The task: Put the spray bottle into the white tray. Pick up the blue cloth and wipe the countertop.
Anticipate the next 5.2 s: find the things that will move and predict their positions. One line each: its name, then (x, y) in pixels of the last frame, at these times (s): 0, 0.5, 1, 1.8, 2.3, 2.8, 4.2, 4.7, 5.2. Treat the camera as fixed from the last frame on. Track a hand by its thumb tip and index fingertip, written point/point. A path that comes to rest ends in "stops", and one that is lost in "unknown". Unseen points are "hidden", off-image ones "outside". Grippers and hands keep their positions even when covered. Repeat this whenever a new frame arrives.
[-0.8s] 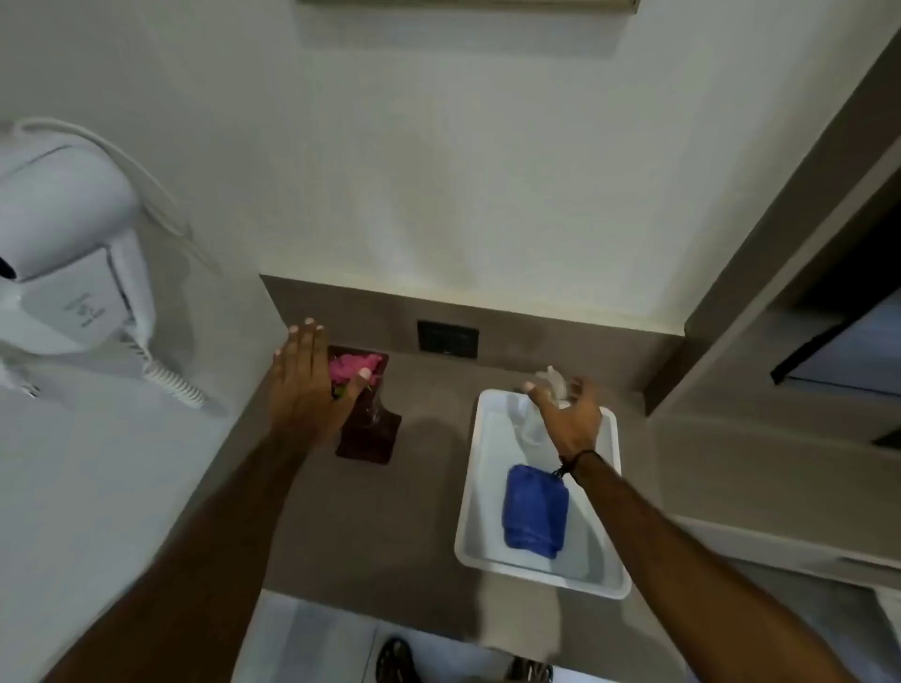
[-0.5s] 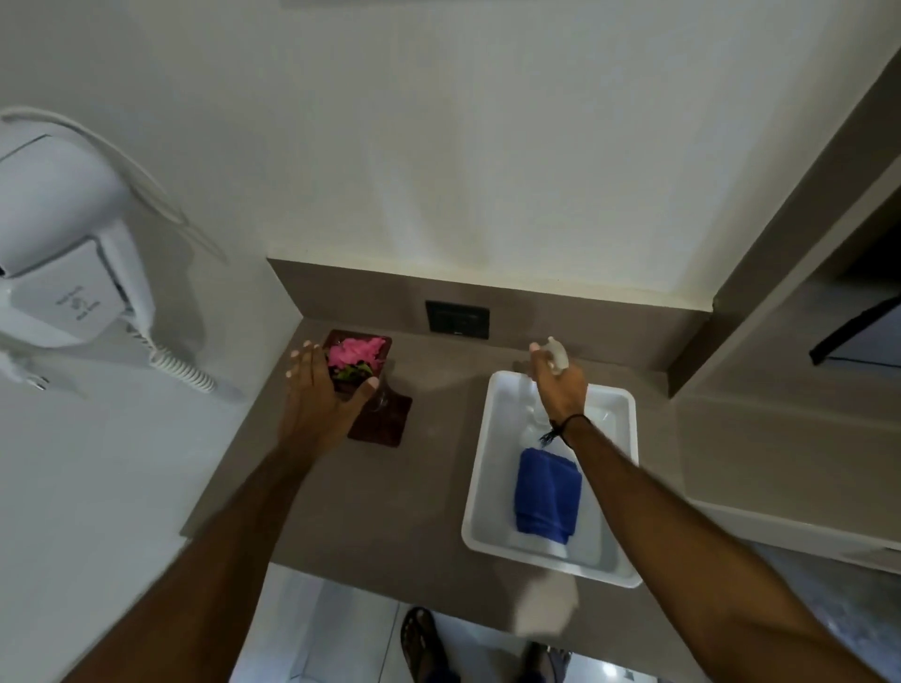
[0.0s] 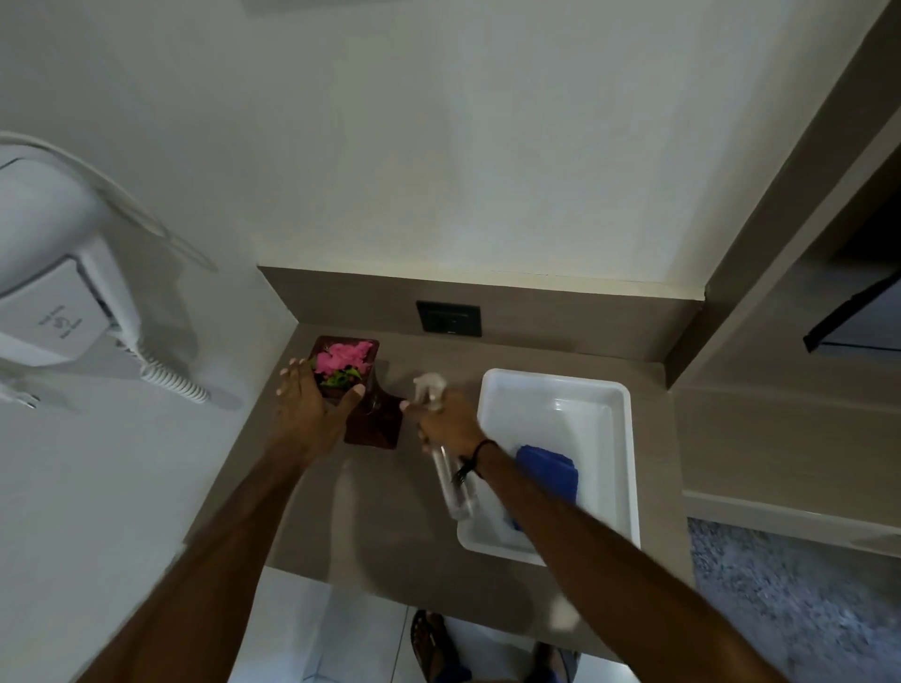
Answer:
clear spray bottle: (445, 448) (500, 385) (554, 401) (564, 397) stops
blue cloth: (546, 482) (546, 482) (546, 482) (511, 459) (382, 403) (393, 427) (393, 427) (407, 399) (524, 478)
left hand: (357, 389)/(314, 368) (357, 385)/(307, 360) (357, 387)/(307, 362) (358, 387)/(308, 361) (359, 388)/(307, 363) (359, 389)/(301, 359) (360, 387)/(297, 362) (356, 384)/(299, 352) (509, 480)/(498, 470)
right hand: (404, 406)/(417, 420) (469, 355)/(471, 364) (534, 381)/(550, 367) (502, 446)/(517, 444) (385, 396)/(391, 384) (396, 416)/(396, 423) (403, 421)/(399, 427) (408, 388)/(410, 380) (523, 480)/(532, 458)

